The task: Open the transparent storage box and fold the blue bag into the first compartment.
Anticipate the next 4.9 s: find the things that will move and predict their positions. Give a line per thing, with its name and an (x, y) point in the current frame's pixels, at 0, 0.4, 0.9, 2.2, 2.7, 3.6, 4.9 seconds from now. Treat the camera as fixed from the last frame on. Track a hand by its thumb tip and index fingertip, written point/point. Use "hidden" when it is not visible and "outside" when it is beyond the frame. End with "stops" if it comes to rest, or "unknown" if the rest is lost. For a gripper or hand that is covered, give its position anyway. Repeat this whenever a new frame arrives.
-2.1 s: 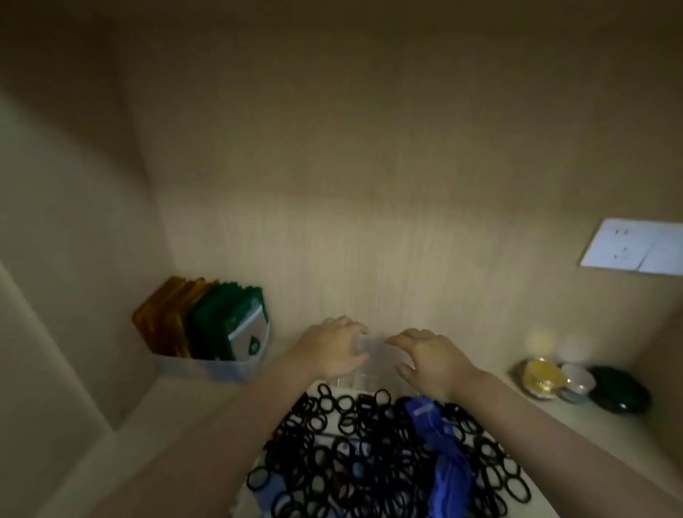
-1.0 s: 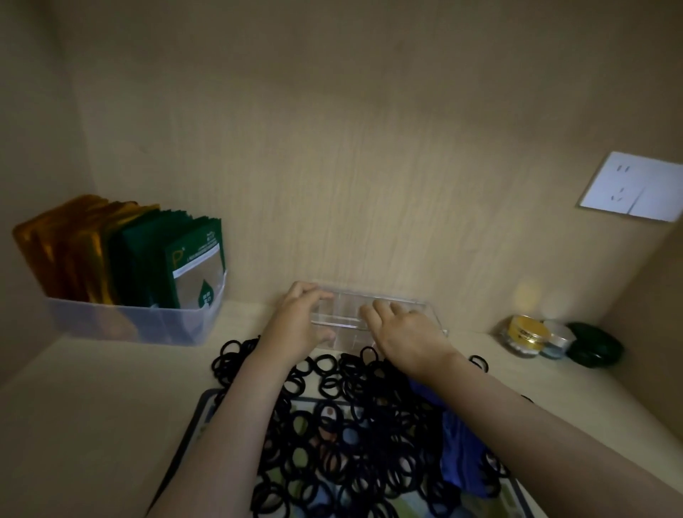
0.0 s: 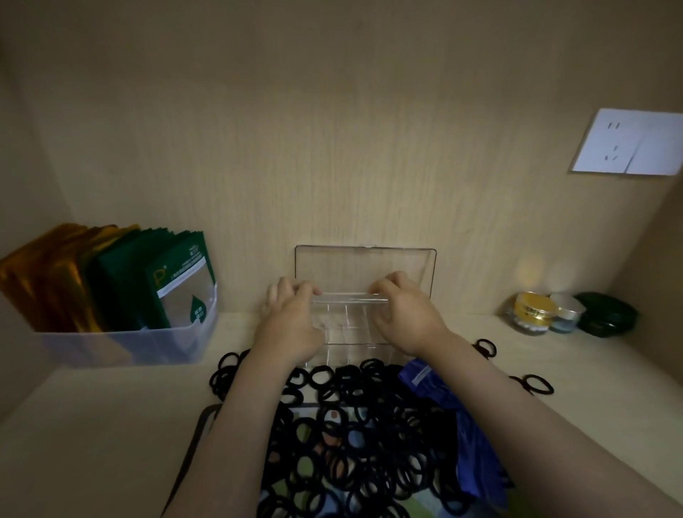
blue bag: (467, 429) (467, 429) (466, 430) (395, 333) (358, 322) (317, 321) (336, 315)
left hand: (315, 324)/(320, 286) (329, 326)/(354, 290) (433, 373)/(415, 364) (358, 244)/(354, 245) (348, 272)/(319, 243) (311, 282)/(325, 296) (318, 282)/(336, 292)
right hand: (377, 310)/(371, 289) (390, 324)/(380, 305) (441, 397)/(461, 390) (391, 299)/(392, 305) (350, 268)/(364, 262) (321, 299)/(319, 288) (346, 291)/(337, 286)

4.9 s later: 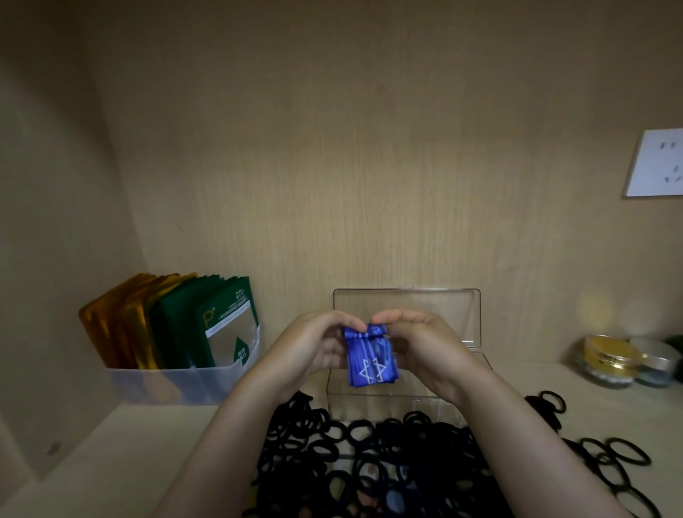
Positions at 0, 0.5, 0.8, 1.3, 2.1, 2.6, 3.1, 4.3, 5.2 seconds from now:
blue bag: (369, 356) (360, 352) (358, 349) (360, 343) (361, 337) (347, 329) (354, 356) (331, 377) (334, 393)
left hand: (350, 320)/(368, 331) (355, 321)/(360, 321) (354, 325)/(358, 320) (356, 317)/(366, 318) (348, 337)/(361, 325) (346, 333)/(339, 311) (321, 357)/(325, 352) (326, 375)/(330, 353) (326, 376)/(332, 360)
right hand: (380, 331)/(369, 325) (370, 327)/(362, 332) (367, 321)/(362, 321) (372, 316)/(364, 320) (371, 340)/(363, 323) (353, 328)/(340, 331) (353, 347)/(359, 339) (338, 361)/(333, 355) (338, 367)/(334, 364)

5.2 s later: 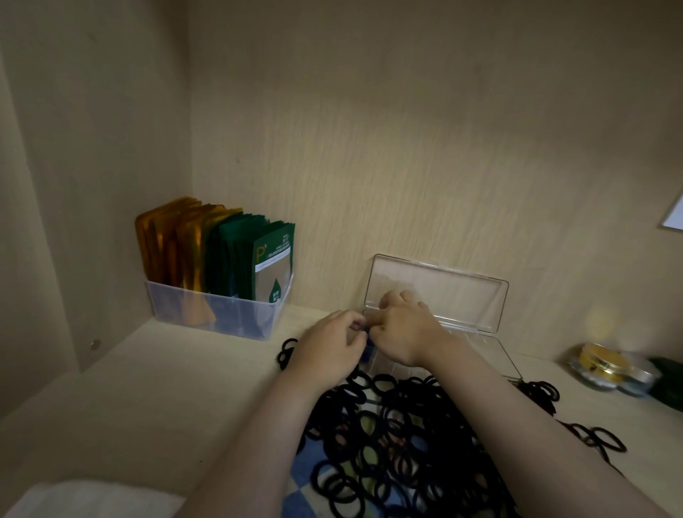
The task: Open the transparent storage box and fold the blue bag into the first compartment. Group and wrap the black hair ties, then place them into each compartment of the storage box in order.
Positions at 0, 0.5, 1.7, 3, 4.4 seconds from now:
bunch of black hair ties: hidden hidden (394, 365) (388, 355) (363, 342)
left hand: (363, 330)/(367, 317) (372, 335)/(380, 333) (377, 360)/(378, 364) (379, 351)/(389, 347) (365, 340)/(370, 328)
right hand: (372, 324)/(364, 322) (404, 349)/(389, 352) (410, 370)/(407, 374) (399, 356)/(399, 362) (380, 384)/(387, 385)

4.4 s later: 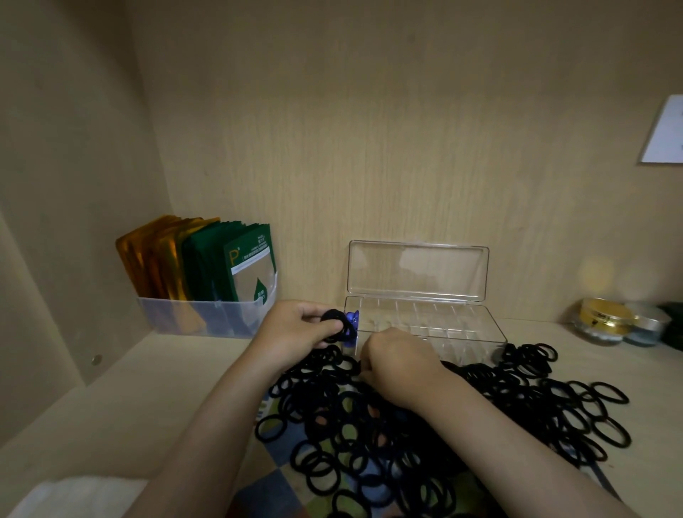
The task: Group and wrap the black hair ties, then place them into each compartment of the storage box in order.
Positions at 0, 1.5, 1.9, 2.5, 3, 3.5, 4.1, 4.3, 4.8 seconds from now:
bunch of black hair ties: (337, 326) (367, 335) (370, 331) (364, 326) (369, 324) (385, 303) (364, 335) (367, 332) (367, 327)
left hand: (339, 323)/(343, 312) (369, 330)/(375, 319) (373, 327)/(377, 319) (364, 322)/(366, 311) (365, 318)/(367, 305) (344, 299)/(353, 292) (357, 331)/(360, 304) (362, 337)/(366, 313) (362, 328)/(368, 308)
right hand: (361, 364)/(370, 364) (366, 324)/(365, 337) (368, 318)/(362, 337) (373, 314)/(369, 327) (367, 317)/(358, 322) (385, 299)/(386, 305) (368, 322)/(379, 327) (379, 312)/(378, 326) (393, 312)/(374, 309)

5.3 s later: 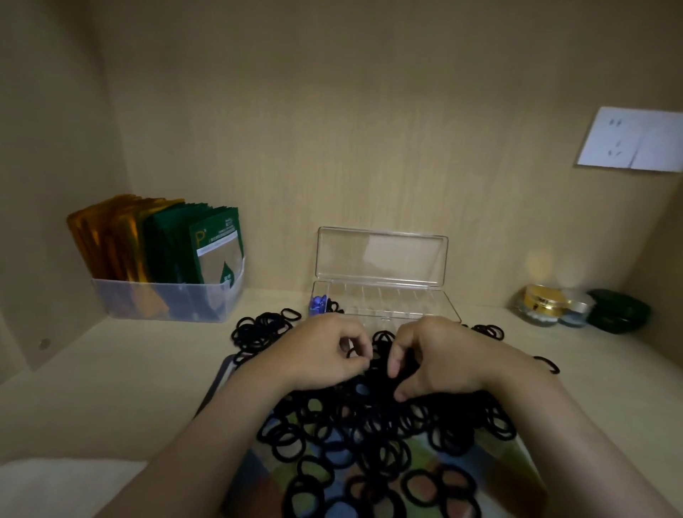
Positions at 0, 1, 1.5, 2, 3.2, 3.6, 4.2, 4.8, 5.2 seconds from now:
bunch of black hair ties: (379, 360) (378, 335) (372, 334) (371, 333) (372, 327) (360, 329) (382, 328) (378, 330) (369, 329)
left hand: (371, 362)/(372, 357) (360, 325)/(367, 319) (376, 322)/(382, 322) (366, 328)/(380, 317) (360, 319)/(373, 312) (350, 315)/(356, 311) (383, 318)/(395, 315) (370, 325)/(373, 310) (367, 328)/(367, 314)
right hand: (392, 400)/(388, 372) (382, 336)/(384, 330) (372, 322)/(376, 341) (381, 315)/(382, 334) (369, 330)/(368, 338) (365, 337)/(362, 329) (372, 320)/(372, 313) (373, 323)/(369, 332) (359, 322)/(363, 332)

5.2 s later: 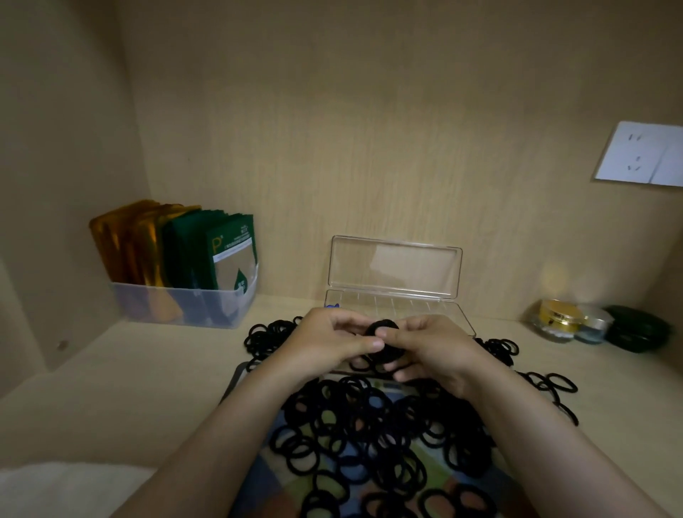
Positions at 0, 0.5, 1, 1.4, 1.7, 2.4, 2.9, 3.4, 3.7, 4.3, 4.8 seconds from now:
bunch of black hair ties: (384, 341) (347, 293) (346, 314) (342, 311) (341, 317) (339, 329) hidden hidden hidden hidden hidden
bunch of black hair ties: hidden hidden hidden hidden hidden (286, 332) (276, 334) (275, 327) (316, 321) (353, 328) (351, 331)
left hand: (382, 339)/(381, 324) (331, 319)/(331, 291) (342, 325)/(340, 296) (343, 321)/(339, 293) (344, 328)/(341, 295) (270, 303)/(285, 302) (253, 332)/(262, 312) (259, 324)/(259, 327) (305, 317)/(306, 319) (362, 331)/(363, 329) (357, 335)/(362, 330)
right hand: (374, 333)/(377, 343) (342, 291)/(352, 294) (349, 306)/(359, 307) (359, 297)/(345, 304) (350, 310)/(353, 324) (332, 301)/(312, 307) (283, 319)/(274, 307) (287, 316)/(273, 318) (333, 324)/(319, 315) (358, 327)/(350, 315) (354, 330)/(347, 317)

